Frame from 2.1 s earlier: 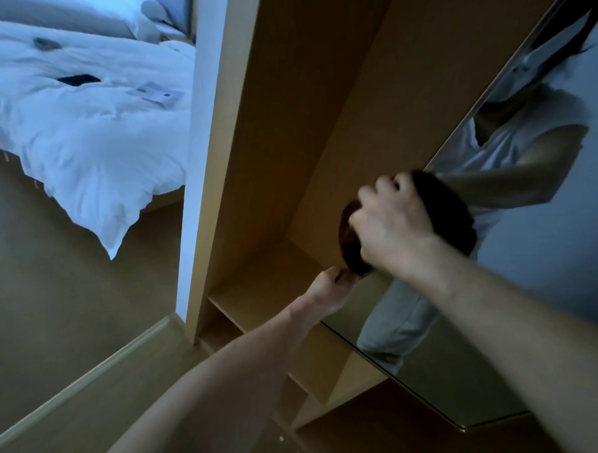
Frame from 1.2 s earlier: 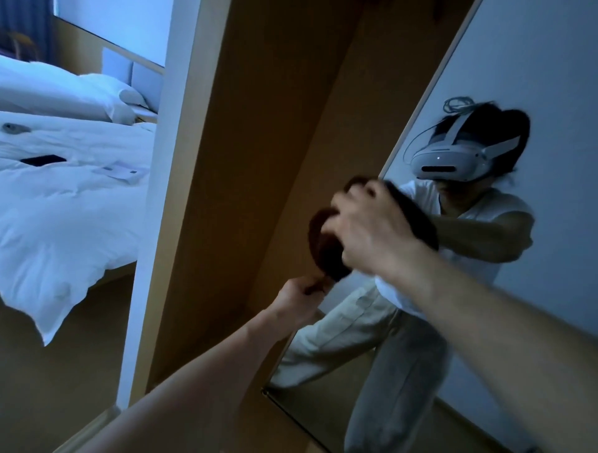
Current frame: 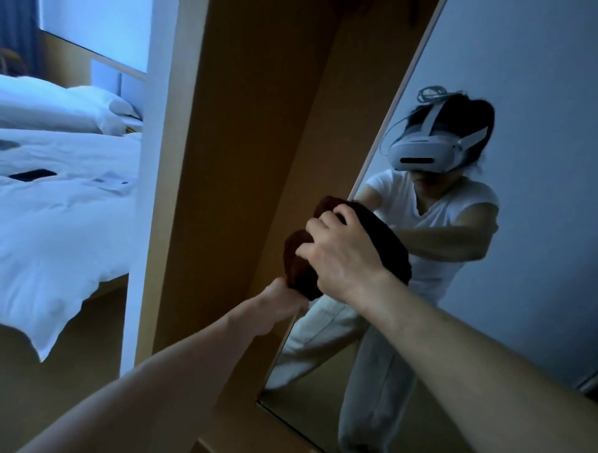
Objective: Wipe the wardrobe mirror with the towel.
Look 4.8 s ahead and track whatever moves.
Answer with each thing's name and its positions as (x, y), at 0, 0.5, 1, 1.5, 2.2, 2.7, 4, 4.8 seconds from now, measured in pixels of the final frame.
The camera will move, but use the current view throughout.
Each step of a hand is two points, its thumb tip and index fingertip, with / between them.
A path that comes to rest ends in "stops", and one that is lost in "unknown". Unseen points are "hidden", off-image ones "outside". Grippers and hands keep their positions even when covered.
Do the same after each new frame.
dark brown towel: (320, 250) (390, 85) (424, 18) (427, 10) outside outside outside outside
left hand: (308, 304)/(310, 297) (352, 200)/(354, 199) (355, 196)/(356, 195) (358, 197)/(366, 190) (385, 78)/(403, 81) outside/(434, 26) outside outside
right hand: (309, 257)/(297, 248) (385, 95)/(362, 77) (436, 27)/outside (443, 22)/outside outside outside outside outside

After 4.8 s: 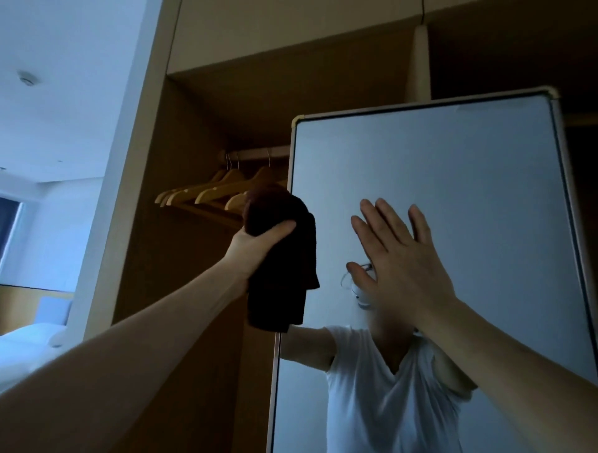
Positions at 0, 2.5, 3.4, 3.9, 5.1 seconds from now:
dark brown towel: (280, 257) (443, 144) (433, 136) (407, 242) (441, 266)
left hand: (296, 224)/(285, 223) (440, 152)/(458, 109) (436, 93)/(414, 113) (383, 205)/(396, 183) (405, 225)/(406, 215)
right hand: (349, 260)/(359, 222) (356, 263)/(358, 229) (438, 166)/(436, 139) (441, 250)/(418, 215) (433, 282)/(445, 230)

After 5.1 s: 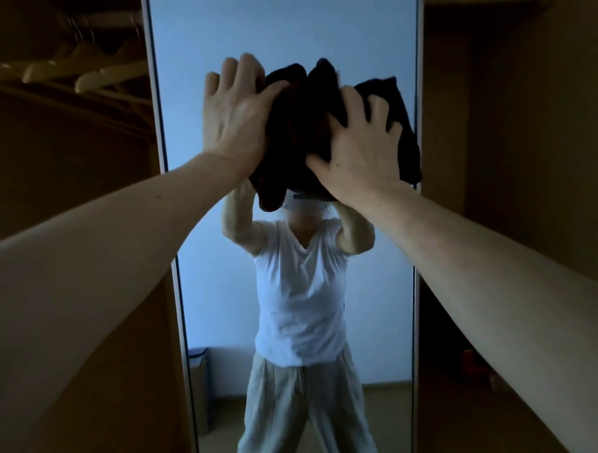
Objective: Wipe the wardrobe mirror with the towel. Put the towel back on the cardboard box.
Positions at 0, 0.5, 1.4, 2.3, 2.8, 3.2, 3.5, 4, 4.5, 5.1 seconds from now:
dark brown towel: (313, 135) (306, 279) outside outside outside outside outside outside hidden hidden
left hand: (277, 93)/(281, 83) (276, 252)/(284, 233) outside outside outside outside outside outside unknown
right hand: (306, 151)/(318, 99) (315, 295)/(327, 261) outside outside outside outside outside outside unknown

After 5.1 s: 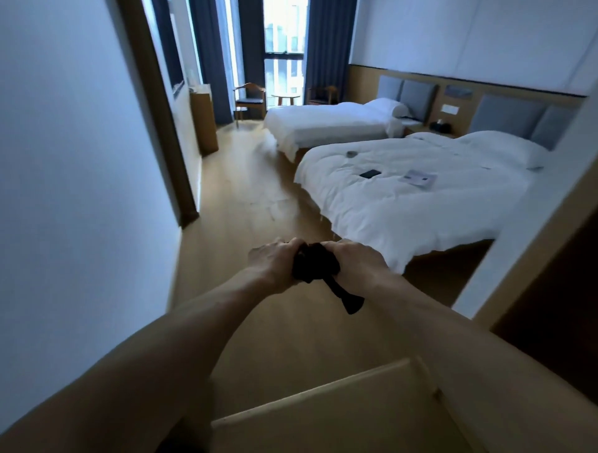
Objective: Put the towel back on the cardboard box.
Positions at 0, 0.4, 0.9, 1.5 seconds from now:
dark brown towel: (317, 264) (217, 270) (157, 292) (141, 343)
left hand: (308, 270)/(306, 236) (211, 275)/(205, 250) (151, 299)/(135, 281) (130, 355)/(120, 335)
right hand: (326, 261)/(314, 248) (225, 263)/(211, 255) (164, 285)/(151, 285) (147, 339)/(129, 333)

